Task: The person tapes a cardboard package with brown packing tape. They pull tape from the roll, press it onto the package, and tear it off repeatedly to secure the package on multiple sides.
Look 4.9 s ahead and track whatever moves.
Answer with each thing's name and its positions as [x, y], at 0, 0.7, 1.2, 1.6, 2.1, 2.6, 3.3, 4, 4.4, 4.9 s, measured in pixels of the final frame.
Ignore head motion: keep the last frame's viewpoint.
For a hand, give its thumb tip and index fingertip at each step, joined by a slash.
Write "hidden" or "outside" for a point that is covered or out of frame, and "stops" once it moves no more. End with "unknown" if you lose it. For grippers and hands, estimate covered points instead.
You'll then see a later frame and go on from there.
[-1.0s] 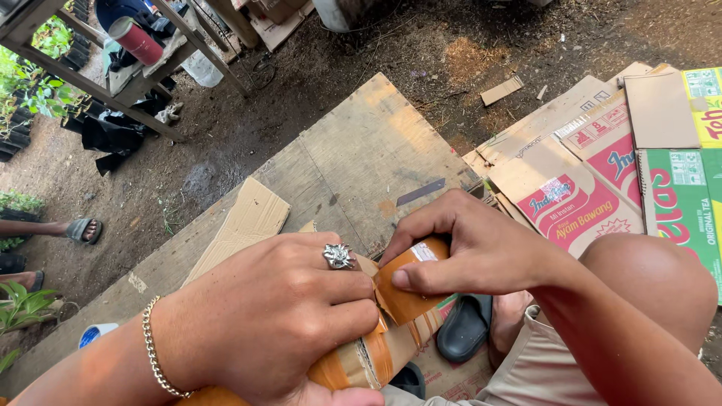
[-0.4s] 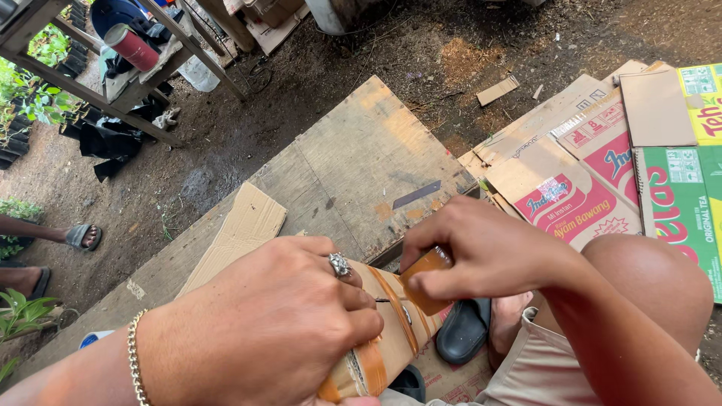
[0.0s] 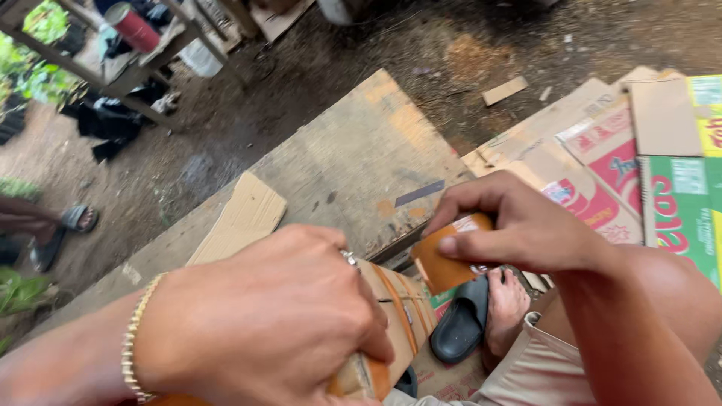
brown packing tape roll with red-and-white core: [453, 255] [469, 212] [123, 141] [31, 198] outside [262, 254] [259, 251] [281, 231] [319, 218] [334, 208]
taped cardboard package: [367, 338] [281, 371] [307, 330] stops
left hand: outside/[381, 368] [405, 368]/[361, 317] [107, 205]/[57, 136] outside/[10, 205] outside/[38, 311] [136, 343]/[159, 349] [163, 330]/[190, 339] [181, 325]/[195, 337] [236, 313]/[259, 321] [265, 314]/[281, 302]
right hand: [443, 245]/[433, 245] [549, 179]/[492, 169] [134, 131]/[133, 86] outside outside/[35, 242] [216, 193]/[270, 209] [277, 168]/[298, 178] [257, 152]/[294, 166] [296, 146]/[331, 159] [289, 148]/[323, 165]

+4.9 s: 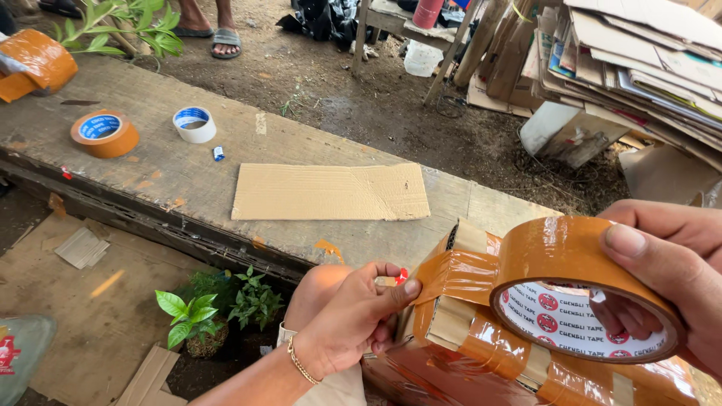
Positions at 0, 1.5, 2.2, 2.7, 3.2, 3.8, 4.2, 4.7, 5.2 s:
brown packing tape roll with red-and-white core: [587, 291] [554, 289] [549, 288] [594, 342] [574, 336] outside outside outside outside
taped cardboard package: [530, 355] [528, 354] [569, 361] [543, 337] [581, 342] [546, 334] [535, 330] stops
left hand: [411, 281]/[402, 280] [462, 383]/[408, 256] [519, 339]/[455, 164] [474, 338]/[467, 185] [505, 357]/[477, 149] [474, 366]/[473, 189] [454, 360]/[467, 203] [459, 344]/[460, 214] [534, 389]/[622, 387]
right hand: [614, 232]/[595, 257] [577, 236]/[552, 253] [567, 235]/[536, 270] [587, 282]/[603, 331] [666, 314]/[634, 360] outside outside [609, 394]/outside [601, 376]/[591, 403]

